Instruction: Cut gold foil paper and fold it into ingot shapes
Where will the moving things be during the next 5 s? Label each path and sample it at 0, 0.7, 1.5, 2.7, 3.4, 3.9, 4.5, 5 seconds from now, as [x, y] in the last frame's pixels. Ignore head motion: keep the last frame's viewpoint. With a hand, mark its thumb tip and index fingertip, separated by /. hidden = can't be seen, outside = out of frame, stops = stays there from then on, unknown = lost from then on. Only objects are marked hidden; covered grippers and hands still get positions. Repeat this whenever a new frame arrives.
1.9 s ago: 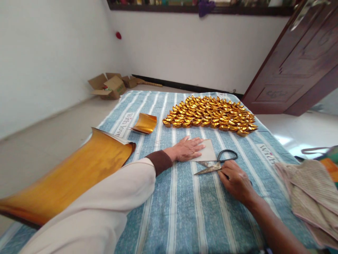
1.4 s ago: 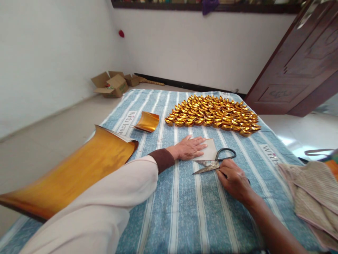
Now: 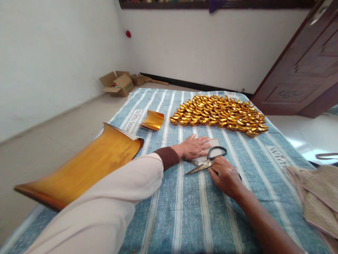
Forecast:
black-handled scissors: [210, 163] [262, 158] [263, 164] stops
small gold foil pieces: [207, 149] [211, 148] [206, 146] [192, 166] [178, 158] [167, 148] [148, 121] [148, 123]
left hand: [209, 154]/[213, 147] [207, 156]/[209, 146] [192, 147]/[196, 141] [173, 149]/[174, 150] [175, 152]/[177, 158] [164, 148]/[168, 147] [148, 118]/[148, 122] [127, 120]/[126, 117]
right hand: [212, 168]/[213, 177] [259, 158]/[260, 164] [216, 159]/[212, 152] [211, 152]/[204, 140] [186, 148]/[181, 144] [181, 142]/[182, 137] [185, 141]/[184, 140] [184, 143]/[184, 142]

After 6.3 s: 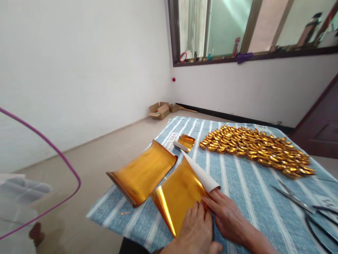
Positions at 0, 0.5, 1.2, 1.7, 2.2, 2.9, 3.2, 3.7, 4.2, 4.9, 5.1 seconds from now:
white-backed gold foil sheet: [181, 192] [196, 190] [218, 197] [216, 190] [214, 187] stops
left hand: [220, 248]/[211, 209] outside/[195, 210] [211, 225]/[208, 234] [194, 171]/[193, 167] [198, 175]/[192, 164] [215, 192]/[217, 186] [217, 197]/[215, 185] [218, 195]/[214, 183] stops
right hand: [218, 216]/[201, 205] [219, 210]/[216, 216] [258, 236]/[245, 231] [234, 191]/[229, 190] [235, 182]/[233, 179] [232, 182]/[232, 185] [232, 182]/[230, 183] [232, 181]/[231, 185] stops

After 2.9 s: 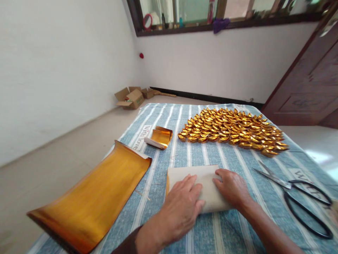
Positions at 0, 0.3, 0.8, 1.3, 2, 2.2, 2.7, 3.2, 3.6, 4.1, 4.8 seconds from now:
left hand: [199, 202]/[201, 191] [202, 204]/[198, 187] [202, 202]/[198, 184] [202, 202]/[198, 184] [202, 202]/[198, 183] [203, 203]/[199, 182] [205, 207]/[199, 181] [205, 216]/[198, 181] [201, 225]/[193, 179] [178, 225]/[178, 179] [203, 211]/[204, 181]
right hand: [217, 178]/[216, 180] [216, 178]/[215, 178] [216, 177]/[215, 180] [216, 176]/[216, 181] [216, 176]/[217, 180] [216, 177]/[217, 180] [205, 197]/[207, 183] [210, 208]/[213, 183] [229, 208]/[224, 187] [234, 208]/[226, 188] [236, 209]/[226, 188]

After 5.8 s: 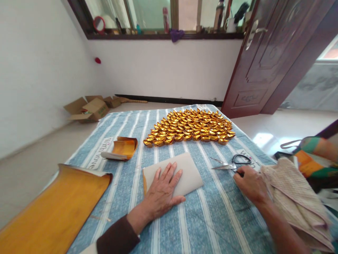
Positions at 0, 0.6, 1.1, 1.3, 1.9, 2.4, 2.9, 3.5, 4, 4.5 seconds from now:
black-handled scissors: [234, 167] [218, 170] [213, 172] [212, 172] [213, 172] [216, 176] [215, 178] [217, 181] [212, 183] [208, 183]
white-backed gold foil sheet: [173, 176] [174, 169] [175, 169] [175, 168] [175, 168] [175, 169] [175, 170] stops
left hand: [185, 199]/[181, 172] [186, 189]/[182, 166] [184, 184]/[187, 169] [184, 184]/[190, 170] [186, 186]/[189, 171] [186, 186]/[189, 171] unknown
right hand: [237, 173]/[236, 175] [226, 175]/[225, 178] [221, 177]/[220, 180] [218, 176]/[219, 180] [216, 177]/[219, 184] [220, 180]/[225, 189] [219, 182]/[223, 189] [220, 187]/[225, 195] [215, 187]/[221, 196] [211, 187]/[217, 196]

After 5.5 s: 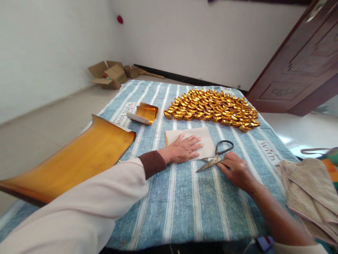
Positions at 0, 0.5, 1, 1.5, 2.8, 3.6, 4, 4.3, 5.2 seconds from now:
black-handled scissors: [217, 159] [216, 161] [214, 163] [212, 164] [198, 164] [197, 167] [193, 167] [192, 166] [256, 155]
left hand: [199, 155]/[204, 147] [198, 155]/[204, 147] [199, 154]/[203, 145] [199, 154]/[203, 146] [198, 153]/[202, 145] [199, 148]/[201, 141] [199, 148]/[200, 140] [200, 148]/[200, 140] [193, 160]/[194, 147]
right hand: [219, 162]/[222, 170] [218, 165]/[222, 174] [216, 166]/[220, 176] [213, 167]/[218, 177] [201, 166]/[205, 176] [199, 169]/[203, 179] [196, 169]/[198, 179] [193, 169]/[196, 179] [233, 153]/[236, 156]

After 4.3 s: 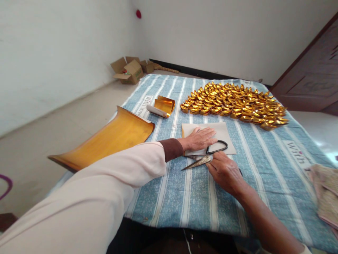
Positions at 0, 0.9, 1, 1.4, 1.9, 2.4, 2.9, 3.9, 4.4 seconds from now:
black-handled scissors: [209, 157] [276, 153] stops
white-backed gold foil sheet: [207, 138] [203, 137] [201, 140] [198, 145] [201, 155] [215, 149] [235, 153] [218, 167] [217, 148]
gold foil half sheet: hidden [239, 128] [239, 128] [239, 128] [239, 128] [211, 134] [199, 137] [179, 124] [179, 124]
left hand: [215, 141]/[216, 134] [208, 152]/[209, 140] [208, 156]/[208, 143] [202, 152]/[203, 139] [200, 139]/[201, 136] [203, 132]/[200, 130] [190, 130]/[192, 119] [192, 159]/[211, 157] unknown
right hand: [208, 161]/[211, 171] [252, 149]/[255, 153] [235, 148]/[238, 150] [215, 150]/[220, 149] [227, 146]/[226, 145] [240, 157]/[233, 147] [253, 150]/[251, 148] [233, 166]/[225, 169] [232, 152]/[230, 149]

